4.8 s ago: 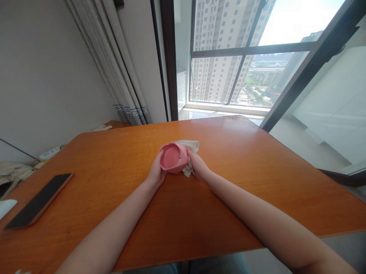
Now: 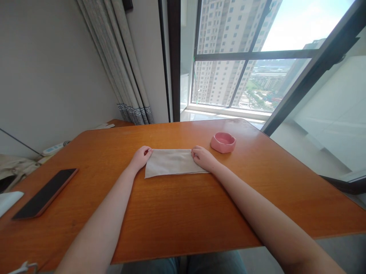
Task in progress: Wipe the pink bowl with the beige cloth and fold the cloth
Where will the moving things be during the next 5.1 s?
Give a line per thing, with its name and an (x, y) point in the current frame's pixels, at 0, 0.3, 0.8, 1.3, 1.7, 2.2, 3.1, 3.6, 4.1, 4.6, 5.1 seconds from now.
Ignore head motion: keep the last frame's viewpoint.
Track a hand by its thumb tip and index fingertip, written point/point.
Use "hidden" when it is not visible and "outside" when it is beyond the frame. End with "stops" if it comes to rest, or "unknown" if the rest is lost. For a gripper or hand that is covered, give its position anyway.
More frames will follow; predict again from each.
beige cloth: (174, 162) (174, 162) (174, 162) (174, 163) (173, 163) (174, 163) (172, 159) (173, 158) (178, 163) (243, 170) (244, 169)
left hand: (154, 150)/(153, 153) (152, 149)/(150, 152) (154, 150)/(152, 153) (155, 168)/(157, 151) (156, 158)/(150, 150) (164, 161)/(163, 152) (165, 152)/(164, 146) (185, 170)/(189, 167) (168, 153)/(170, 158) (181, 169)/(175, 172) (178, 168)/(180, 168)
right hand: (196, 157)/(194, 159) (195, 155)/(193, 158) (196, 156)/(192, 158) (195, 155)/(192, 158) (195, 155)/(192, 157) (181, 162)/(184, 152) (188, 161)/(184, 156) (193, 157)/(187, 150) (178, 168)/(181, 168) (240, 170)/(240, 167) (174, 155)/(171, 151)

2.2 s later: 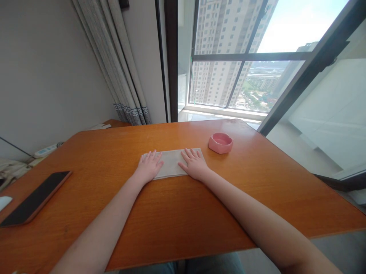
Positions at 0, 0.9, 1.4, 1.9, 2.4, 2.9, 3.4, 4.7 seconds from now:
beige cloth: (172, 164) (169, 160) (170, 160) (175, 165) (240, 171) stops
left hand: (161, 162)/(160, 153) (162, 153)/(160, 147) (183, 171)/(186, 168) (165, 154)/(167, 159) (179, 170)/(173, 173) (176, 170)/(177, 169) (174, 170)/(178, 168) (177, 169)/(177, 171)
right hand: (178, 163)/(181, 152) (185, 162)/(182, 157) (190, 158)/(184, 151) (176, 169)/(178, 170) (237, 170)/(237, 167) (171, 156)/(168, 152) (168, 161)/(164, 163) (212, 146)/(215, 146)

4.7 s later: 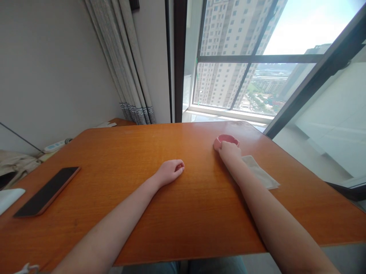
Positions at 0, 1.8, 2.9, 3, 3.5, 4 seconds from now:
pink bowl: (227, 142) (128, 147) stops
beige cloth: (258, 174) (221, 176) (114, 183) (111, 186) stops
left hand: (183, 169)/(183, 171) (138, 146)/(135, 141) (114, 183)/(111, 187) (120, 177)/(117, 179) (188, 159)/(187, 159) (186, 160)/(187, 160)
right hand: (219, 148)/(221, 148) (210, 160)/(211, 161) (193, 154)/(192, 152) (193, 154)/(192, 152) (192, 155)/(189, 153) (186, 157)/(185, 157)

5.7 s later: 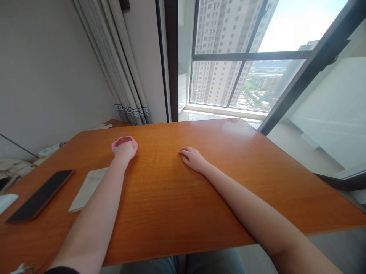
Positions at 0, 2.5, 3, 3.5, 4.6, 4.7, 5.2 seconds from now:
pink bowl: (124, 145) (176, 165) (174, 156) hidden (172, 144) stops
beige cloth: (90, 188) (185, 146) (183, 151) stops
left hand: (143, 143)/(141, 141) (173, 135)/(167, 129) (171, 152)/(171, 148) unknown
right hand: (183, 157)/(178, 154) (191, 139)/(188, 138) (183, 158)/(181, 157) (174, 161)/(175, 160) (178, 156)/(178, 158) stops

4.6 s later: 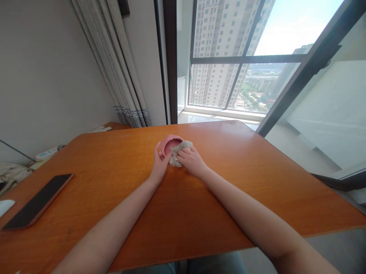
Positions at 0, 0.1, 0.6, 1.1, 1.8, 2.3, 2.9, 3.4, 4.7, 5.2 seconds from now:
left hand: (171, 154)/(164, 142) (172, 153)/(163, 143) (172, 154)/(162, 142) (168, 153)/(161, 145) (165, 153)/(163, 144) (165, 154)/(166, 150) (167, 152)/(161, 144) (168, 154)/(157, 142) (169, 156)/(165, 144) (168, 154)/(162, 142)

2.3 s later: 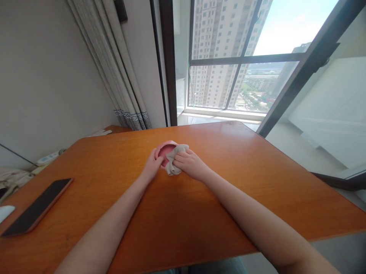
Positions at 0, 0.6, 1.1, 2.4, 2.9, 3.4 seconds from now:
left hand: (164, 157)/(165, 153) (165, 155)/(159, 146) (166, 156)/(156, 145) (168, 159)/(164, 146) (166, 157)/(160, 145) (168, 158)/(158, 145)

